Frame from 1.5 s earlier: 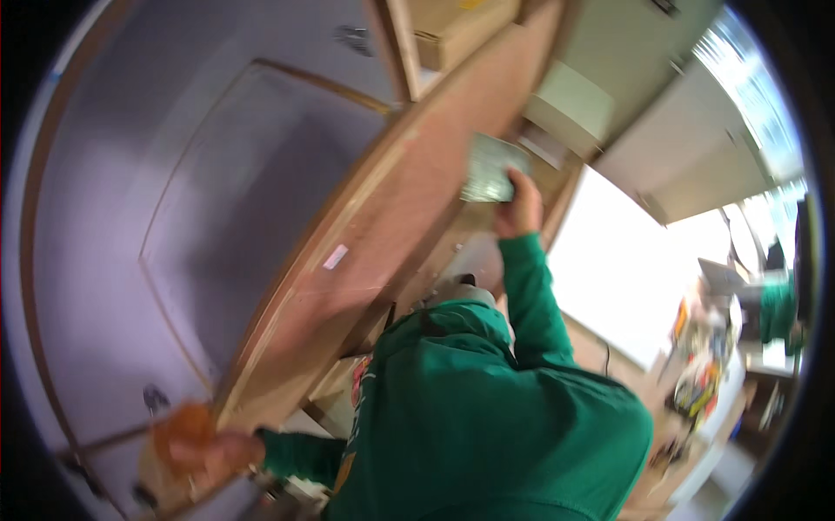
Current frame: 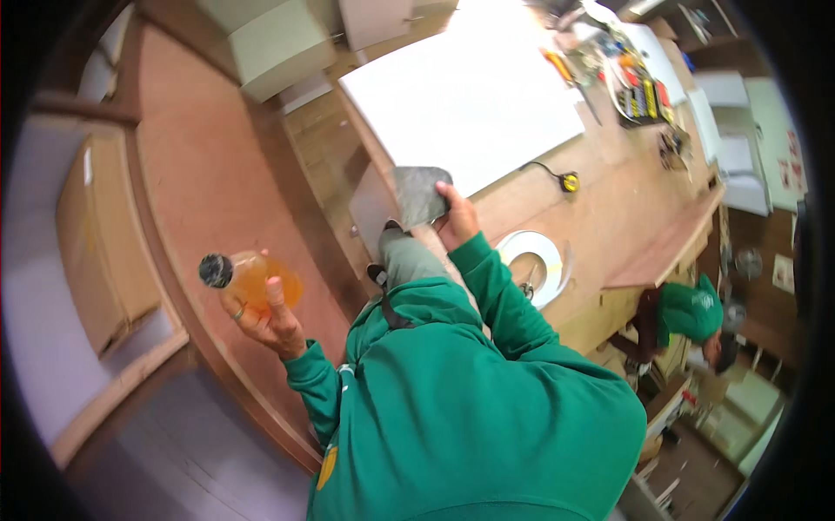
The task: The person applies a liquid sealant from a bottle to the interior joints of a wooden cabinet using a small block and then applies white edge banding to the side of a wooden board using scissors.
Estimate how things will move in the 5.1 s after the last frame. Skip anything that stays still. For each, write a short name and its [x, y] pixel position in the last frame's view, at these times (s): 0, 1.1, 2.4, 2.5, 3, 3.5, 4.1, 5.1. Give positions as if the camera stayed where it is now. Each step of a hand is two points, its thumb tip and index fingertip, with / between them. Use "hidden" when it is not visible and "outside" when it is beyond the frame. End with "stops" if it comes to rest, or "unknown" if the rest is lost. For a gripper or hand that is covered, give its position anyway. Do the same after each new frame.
plastic bottle of amber liquid: [254, 280] [389, 39] [357, 24] [367, 14] outside outside [569, 54] [570, 72]
dark grey flat scraper: [421, 194] [509, 156] [490, 75] [492, 86] [405, 73] [444, 73] [428, 41] [517, 32]
left hand: [269, 278]/[232, 265] [404, 45]/[399, 22] [368, 30]/[376, 16] [376, 22]/[385, 11] outside outside [566, 63]/[574, 59] [484, 19]/[481, 30]
right hand: [438, 184]/[427, 182] [522, 168]/[517, 161] [497, 95]/[494, 94] [497, 108]/[496, 108] [402, 108]/[406, 105] [436, 105]/[439, 105] [395, 69]/[398, 77] [495, 51]/[495, 54]

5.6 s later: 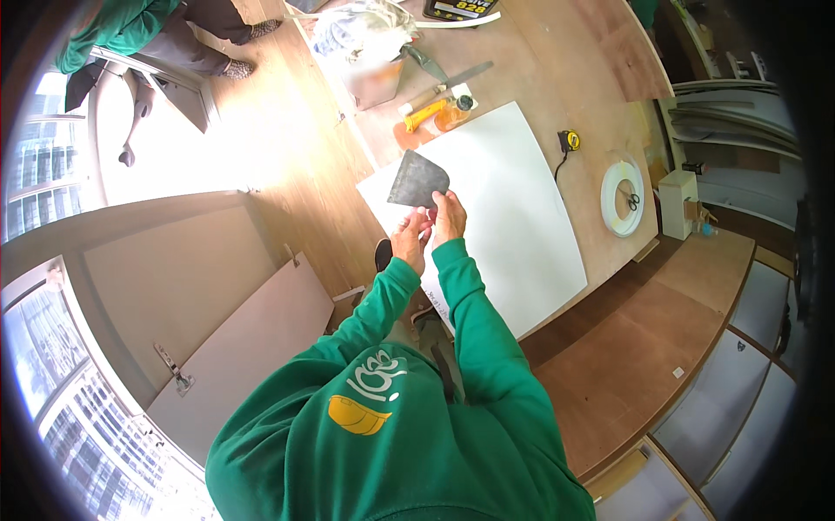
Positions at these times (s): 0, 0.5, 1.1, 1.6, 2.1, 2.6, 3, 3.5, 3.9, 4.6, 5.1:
dark grey flat scraper: [417, 181] [366, 136] [373, 129] stops
white laminated board: [485, 215] [485, 215] [485, 215] [485, 215] [477, 223] [479, 230] [493, 245] [506, 253] stops
left hand: [418, 211]/[419, 211] [375, 154]/[376, 156] [383, 139]/[386, 137] [394, 159]/[386, 151] [392, 236]/[392, 234] [400, 248]/[398, 247] [404, 255]/[405, 255] [406, 263]/[405, 263] [418, 262]/[416, 260] [568, 388]/[568, 378] [578, 409]/[589, 405]
right hand: [437, 194]/[433, 193] [444, 210]/[447, 199] [461, 265]/[463, 258] [468, 280]/[472, 272] [476, 337]/[479, 331] [485, 345]/[488, 338] [502, 367]/[505, 360] [480, 351]/[482, 347] [499, 341]/[495, 336] [594, 356]/[594, 338] [606, 362]/[610, 353]

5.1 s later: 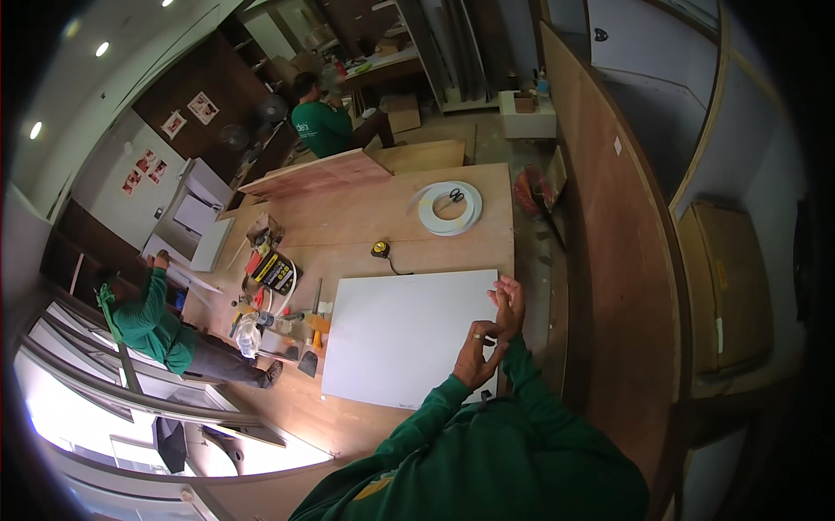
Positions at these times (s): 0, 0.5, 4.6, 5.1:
left hand: [505, 344]/[500, 330] [483, 315]/[481, 310] unknown
right hand: [500, 288]/[503, 278] [481, 270]/[487, 255] unknown

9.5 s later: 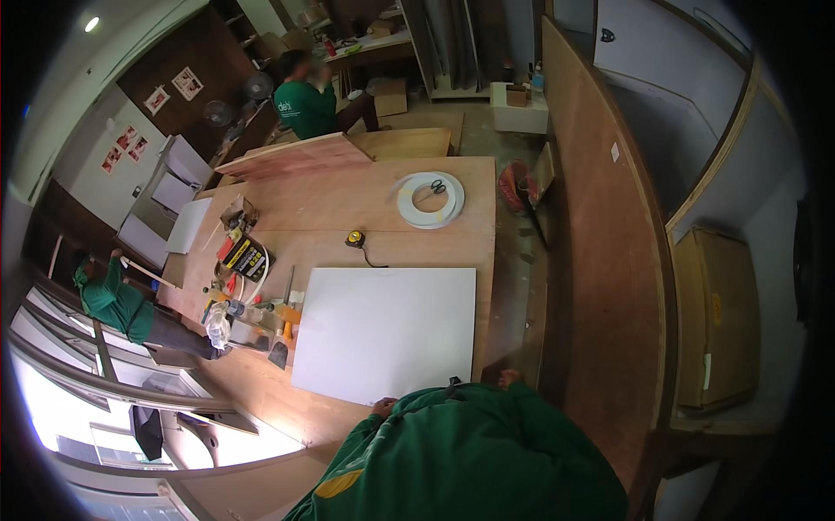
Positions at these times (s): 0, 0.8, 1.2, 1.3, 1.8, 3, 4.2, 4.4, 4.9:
left hand: [398, 400]/[397, 400] [396, 399]/[394, 398] [395, 400]/[393, 397] [395, 401]/[393, 398] [397, 400]/[395, 400] [434, 408]/[432, 408] [416, 408]/[420, 408] [415, 413]/[418, 412] [435, 418]/[435, 417]
right hand: [503, 370]/[500, 371] [501, 370]/[498, 371] [500, 368]/[498, 369] [501, 369]/[498, 370] [499, 369]/[497, 370] [519, 365]/[514, 371] [525, 394]/[523, 397] [521, 380]/[519, 383] [515, 347]/[513, 350]

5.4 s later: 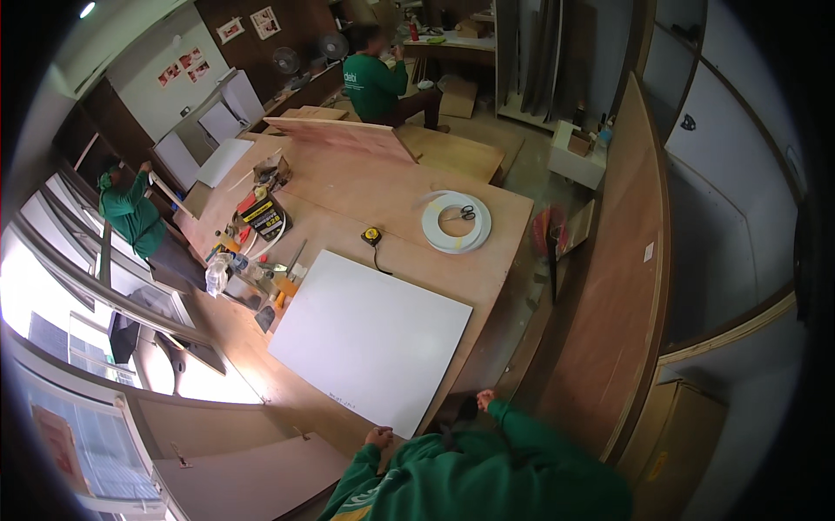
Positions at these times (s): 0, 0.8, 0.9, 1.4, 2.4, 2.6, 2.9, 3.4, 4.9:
left hand: [392, 432]/[393, 429] [381, 423]/[383, 421] [377, 423]/[379, 421] [370, 419]/[371, 417] [370, 422]/[372, 419] [369, 419]/[372, 417] [368, 425]/[371, 423] [371, 433]/[375, 435] [389, 440]/[390, 439]
right hand: [478, 394]/[476, 394] [409, 364]/[405, 358] [371, 358]/[367, 349] outside outside [272, 455]/[247, 440] [398, 387]/[390, 376] [485, 423]/[487, 418] [457, 367]/[454, 368]

